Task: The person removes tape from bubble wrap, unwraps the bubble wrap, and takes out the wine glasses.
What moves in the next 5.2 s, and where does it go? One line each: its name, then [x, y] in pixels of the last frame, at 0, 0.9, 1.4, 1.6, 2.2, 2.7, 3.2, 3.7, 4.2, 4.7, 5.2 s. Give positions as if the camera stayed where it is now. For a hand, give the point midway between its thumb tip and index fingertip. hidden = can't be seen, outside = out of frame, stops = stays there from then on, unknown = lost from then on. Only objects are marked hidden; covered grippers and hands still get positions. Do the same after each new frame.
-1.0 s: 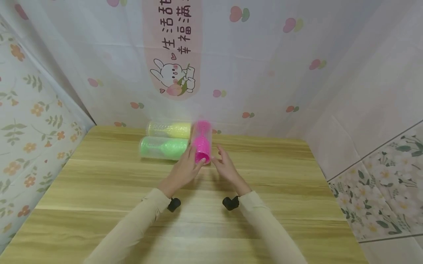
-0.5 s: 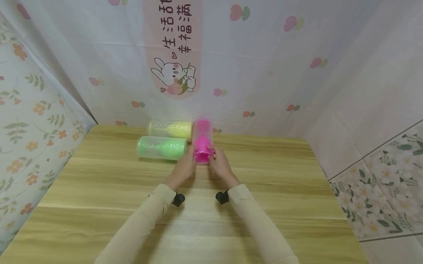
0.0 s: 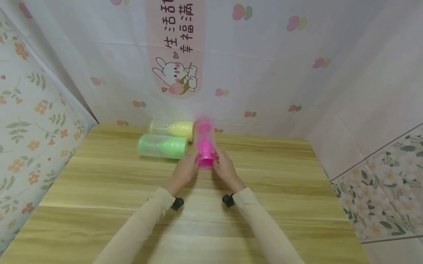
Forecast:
pink plastic wine glass: [206, 146] [213, 193] [212, 206] [211, 202] [212, 206] [206, 203] [205, 204] [211, 205] [215, 205] stops
clear bubble wrap sheet: [205, 142] [210, 192] [208, 208] [207, 206] [210, 211] [206, 208] [204, 210] [211, 211] [215, 211] stops
left hand: [200, 159] [223, 205] [200, 202] [197, 197] [197, 208] [199, 205] [197, 196] [212, 199] [217, 194] stops
right hand: [215, 156] [234, 201] [234, 196] [238, 194] [230, 201] [217, 203] [219, 202] stops

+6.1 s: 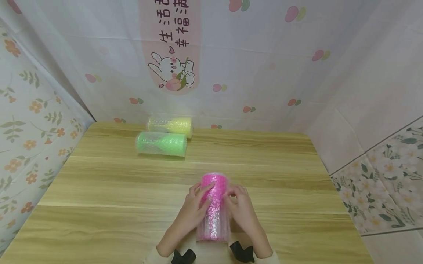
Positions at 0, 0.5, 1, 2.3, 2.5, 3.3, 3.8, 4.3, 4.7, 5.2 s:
pink plastic wine glass: [213, 202] [206, 202] [205, 202] [204, 203] stops
clear bubble wrap sheet: [213, 208] [206, 207] [205, 208] [203, 209] [204, 209] [211, 207] [220, 211] stops
left hand: [214, 191] [202, 191] [205, 187] [213, 185] [214, 184] [214, 189] [207, 191] stops
right hand: [226, 197] [224, 198] [228, 199] [215, 181] [216, 182] [231, 181] [247, 185] [250, 188] [225, 182] [222, 183]

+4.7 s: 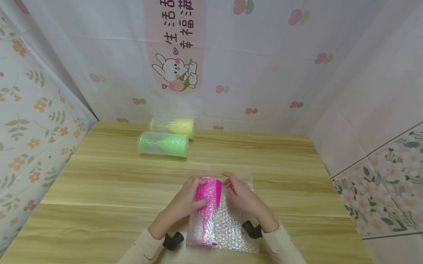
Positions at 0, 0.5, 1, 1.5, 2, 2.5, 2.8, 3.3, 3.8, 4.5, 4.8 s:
pink plastic wine glass: [206, 207] [205, 207] [205, 206] [204, 205] [195, 205] [195, 205] [195, 205] [195, 205] [198, 206] [212, 189] [242, 158]
clear bubble wrap sheet: [223, 213] [222, 212] [221, 211] [218, 209] [212, 207] stops
left hand: [209, 192] [208, 192] [202, 192] [211, 197] [184, 189] [184, 198] [184, 197] [184, 199] [184, 197] [187, 196] [187, 195]
right hand: [227, 183] [224, 184] [223, 171] [210, 180] [212, 182] [216, 198] [228, 200] [235, 201] [205, 231] [213, 216] [229, 172]

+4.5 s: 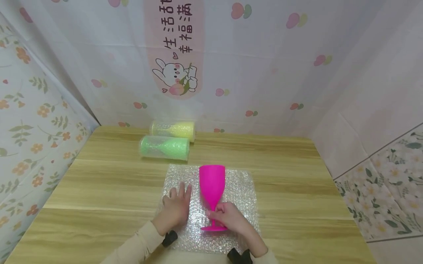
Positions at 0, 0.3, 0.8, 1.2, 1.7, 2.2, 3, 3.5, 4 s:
pink plastic wine glass: [212, 192] [242, 160] [240, 150] [237, 145] [235, 141] [233, 133] stops
left hand: [188, 199] [188, 198] [189, 201] [190, 200] [188, 202] [186, 201] [185, 200] [189, 196] [196, 211]
right hand: [213, 219] [229, 175] [235, 156] [233, 163] [229, 166] [226, 159] [229, 172] [243, 190] [257, 215]

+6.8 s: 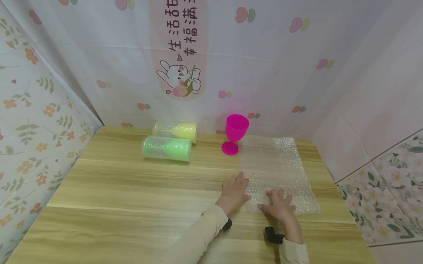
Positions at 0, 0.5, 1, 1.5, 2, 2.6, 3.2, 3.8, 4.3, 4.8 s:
green wine glass in bubble wrap: [167, 149] [167, 149] [167, 149] [167, 149] [167, 152] [170, 163] [175, 180] [188, 195] [202, 200] [199, 206]
left hand: [252, 190] [233, 187] [188, 174] [142, 158] [146, 157] [145, 161] [156, 175] [180, 195] [189, 196] [189, 195]
right hand: [266, 200] [268, 202] [223, 191] [192, 175] [188, 164] [196, 166] [203, 177] [211, 181] [212, 190] [213, 191]

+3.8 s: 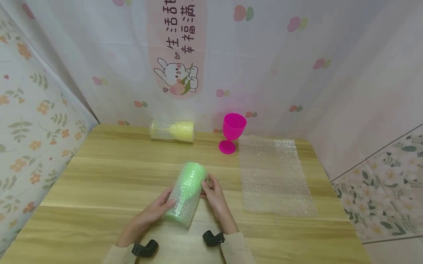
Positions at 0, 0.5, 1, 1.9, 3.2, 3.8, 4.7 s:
green wine glass in bubble wrap: [186, 194] [199, 199] [196, 205] [201, 207] [204, 208] stops
left hand: [177, 194] [187, 195] [187, 193] [193, 183] [198, 183] stops
right hand: [208, 179] [210, 189] [210, 189] [215, 190] [206, 188] [216, 186] [219, 177]

